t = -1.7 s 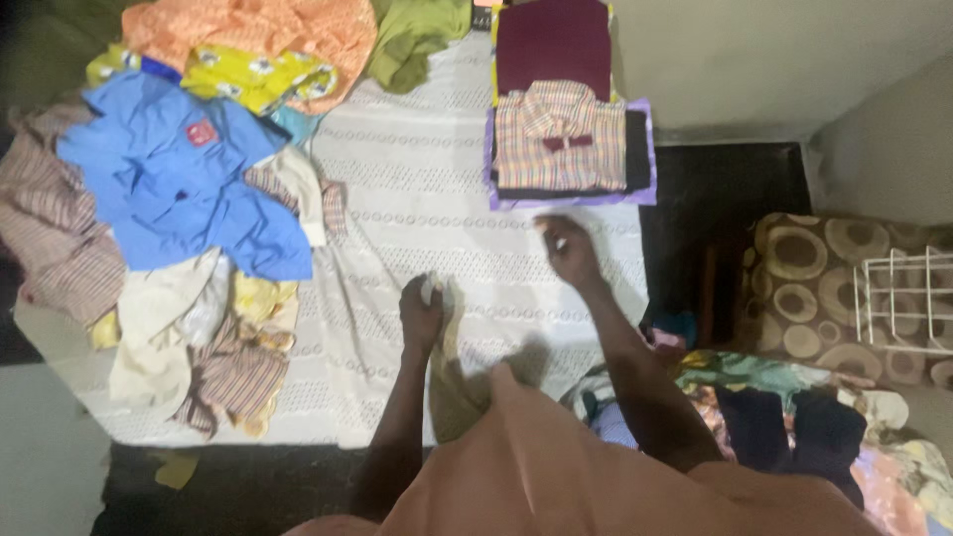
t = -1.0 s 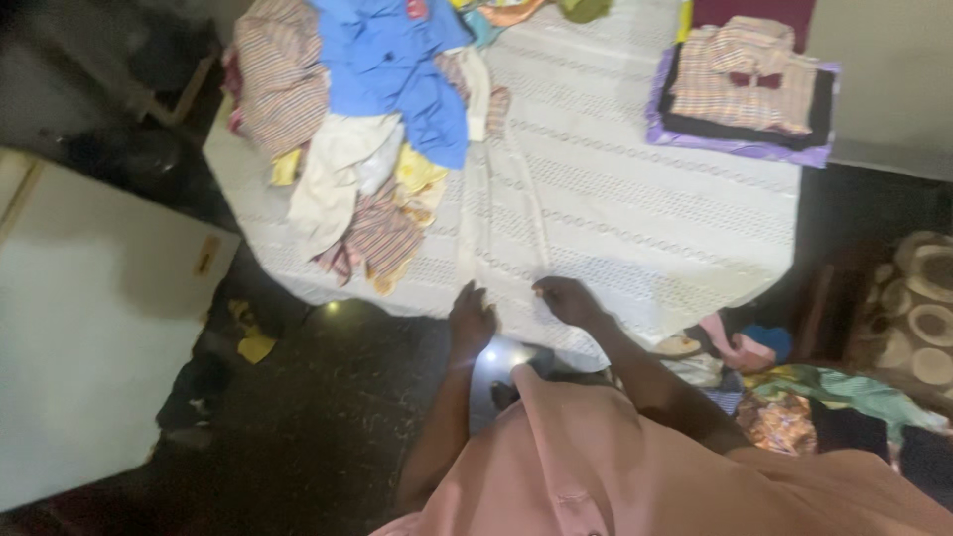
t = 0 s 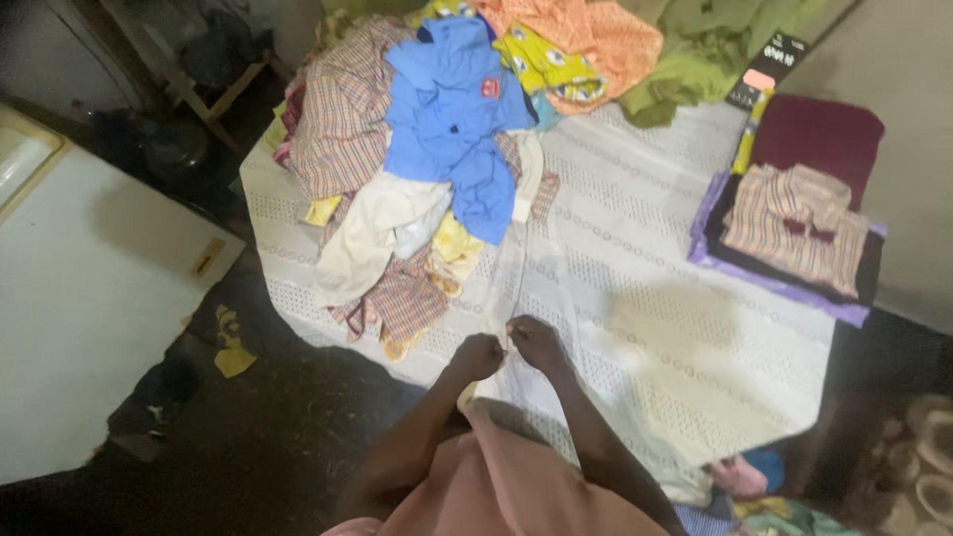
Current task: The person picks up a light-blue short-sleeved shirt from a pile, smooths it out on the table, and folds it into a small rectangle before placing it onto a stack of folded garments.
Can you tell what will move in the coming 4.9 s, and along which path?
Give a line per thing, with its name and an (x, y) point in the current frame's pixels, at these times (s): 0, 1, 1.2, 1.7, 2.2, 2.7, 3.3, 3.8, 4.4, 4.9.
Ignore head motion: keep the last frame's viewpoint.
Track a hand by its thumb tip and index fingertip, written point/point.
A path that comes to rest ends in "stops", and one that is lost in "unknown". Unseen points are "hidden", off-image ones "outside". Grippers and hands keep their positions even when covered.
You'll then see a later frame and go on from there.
light-blue short-sleeved shirt: (451, 122) (472, 116) (469, 118) (478, 170) (496, 297) (500, 364) (548, 482) outside outside outside
left hand: (503, 353)/(495, 354) (457, 193)/(446, 172) (449, 190)/(444, 175) (459, 205)/(455, 158) (503, 307)/(512, 283) (545, 337)/(536, 333) (603, 446)/(609, 452) outside outside outside
right hand: (511, 330)/(512, 328) (453, 130)/(461, 115) (462, 130)/(470, 122) (500, 238)/(510, 234) (550, 334)/(538, 312) (556, 355)/(567, 320) (611, 504)/(624, 504) outside outside outside

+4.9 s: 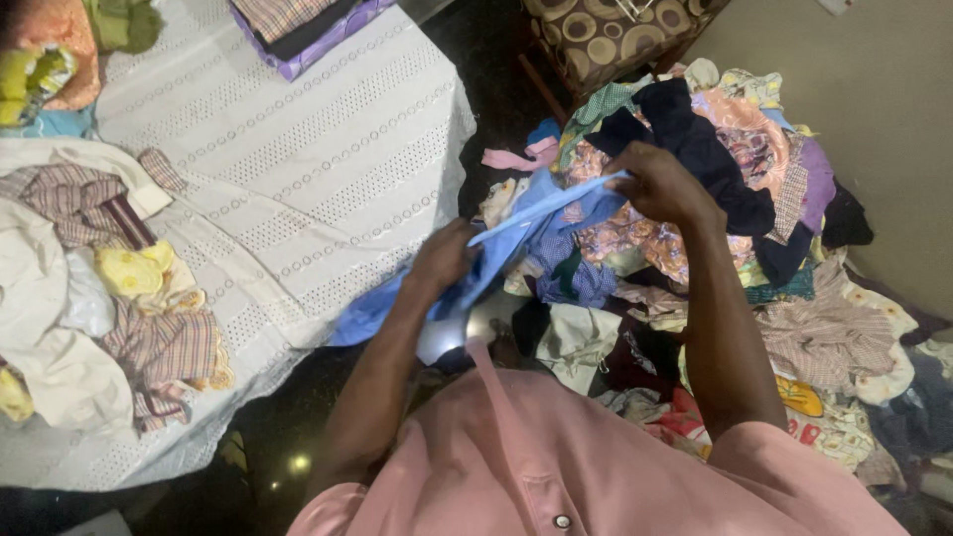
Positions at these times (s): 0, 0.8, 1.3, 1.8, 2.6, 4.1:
light-blue short-sleeved shirt: (514, 241) (447, 261) (347, 255) (254, 168) (310, 190) (313, 231)
left hand: (478, 247)/(478, 236) (352, 262)/(358, 271) (192, 250)/(202, 264) (70, 100)/(80, 120) (185, 151)/(175, 158) (314, 196)/(320, 190)
right hand: (612, 184)/(609, 172) (542, 178)/(544, 167) (444, 143)/(443, 136) (321, 25)/(325, 23) (359, 111)/(377, 105) (319, 183)/(326, 180)

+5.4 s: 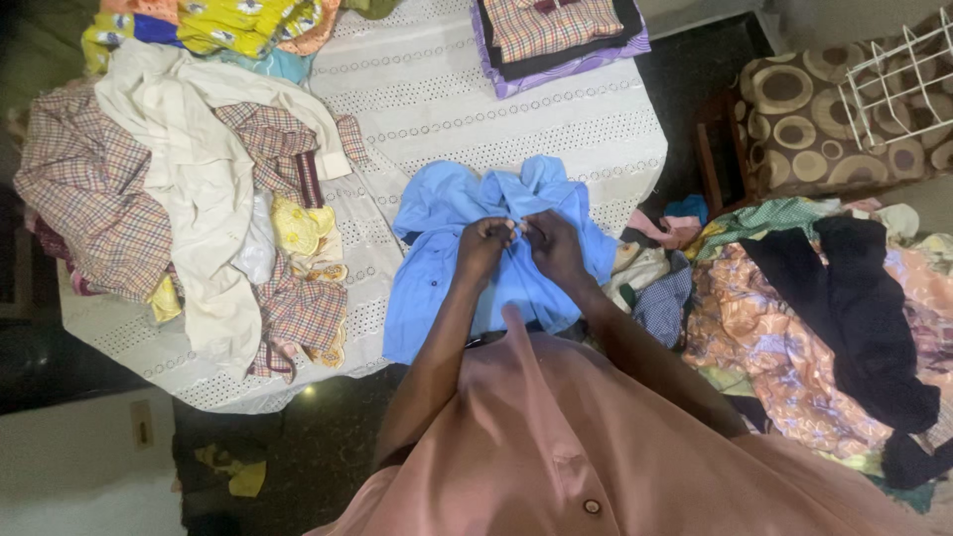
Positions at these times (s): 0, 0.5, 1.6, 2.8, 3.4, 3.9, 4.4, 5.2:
left hand: (513, 225)/(517, 226) (512, 200)/(515, 205) (501, 194)/(520, 174) (520, 199)/(513, 187) (514, 200)/(514, 185) (512, 204)/(505, 191) (502, 209)/(511, 194) (502, 203)/(502, 186)
right hand: (527, 226)/(527, 220) (517, 210)/(520, 199) (533, 198)/(536, 187) (527, 193)/(534, 190) (522, 199)/(525, 190) (523, 194)/(524, 190) (521, 208)/(517, 200) (517, 209)/(516, 198)

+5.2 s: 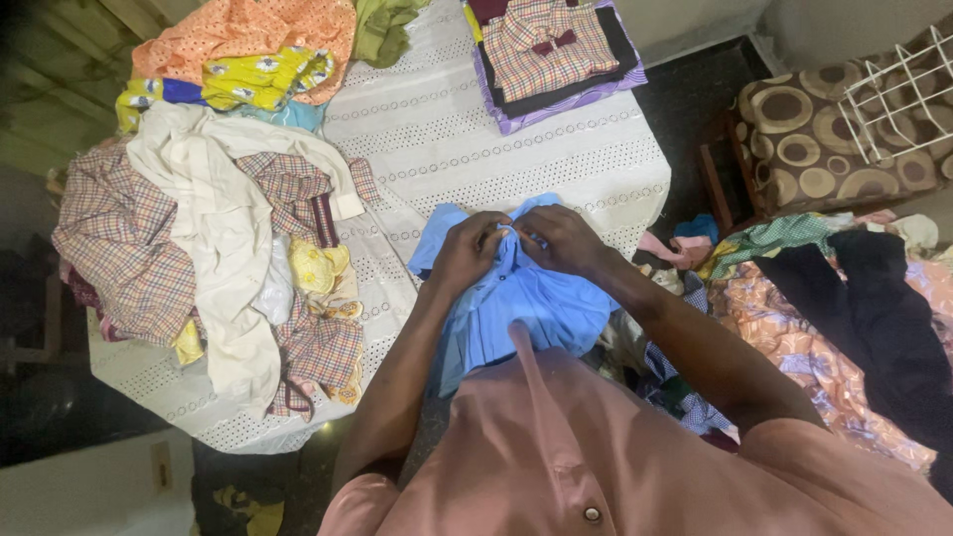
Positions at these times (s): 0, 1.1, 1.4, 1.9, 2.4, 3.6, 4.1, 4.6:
left hand: (506, 233)/(505, 217) (493, 236)/(501, 221) (486, 198)/(489, 181) (500, 258)/(484, 245) (497, 240)/(493, 236) (515, 251)/(504, 246) (512, 252)/(507, 251) (505, 249)/(500, 245)

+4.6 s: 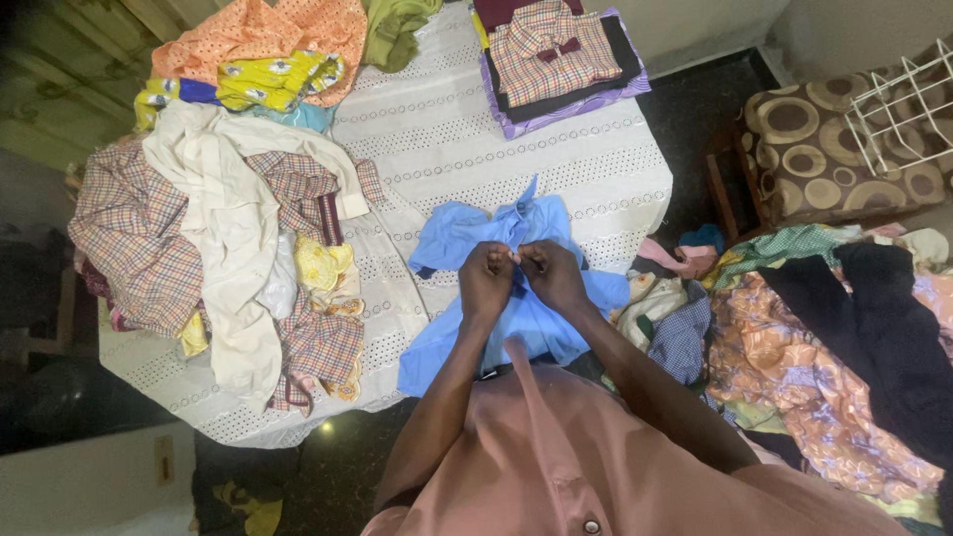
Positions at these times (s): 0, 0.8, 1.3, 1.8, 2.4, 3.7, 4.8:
left hand: (509, 255)/(504, 251) (513, 260)/(522, 240) (521, 258)/(520, 247) (526, 255)/(520, 250) (514, 253)/(522, 249) (507, 245)/(503, 236) (453, 241)/(451, 240)
right hand: (518, 260)/(522, 253) (533, 265)/(528, 248) (533, 257)/(535, 250) (534, 258)/(541, 250) (528, 260)/(535, 249) (532, 214)/(525, 215) (533, 268)/(537, 265)

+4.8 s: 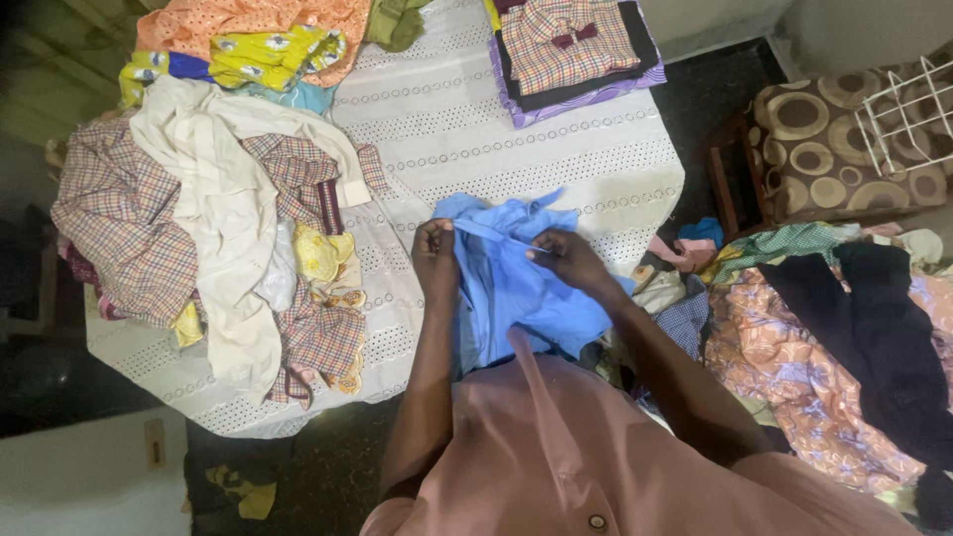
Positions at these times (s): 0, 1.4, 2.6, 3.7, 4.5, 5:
light-blue short-sleeved shirt: (518, 286) (504, 272) stops
left hand: (449, 226)/(447, 224) (510, 243)/(508, 241) (504, 252)/(518, 231) (512, 250)/(516, 237) (510, 240)/(504, 239) (505, 241)/(502, 236)
right hand: (529, 255)/(534, 252) (517, 244)/(525, 239) (517, 260)/(522, 243) (529, 249)/(529, 241) (518, 241)/(522, 237) (511, 242)/(514, 238)

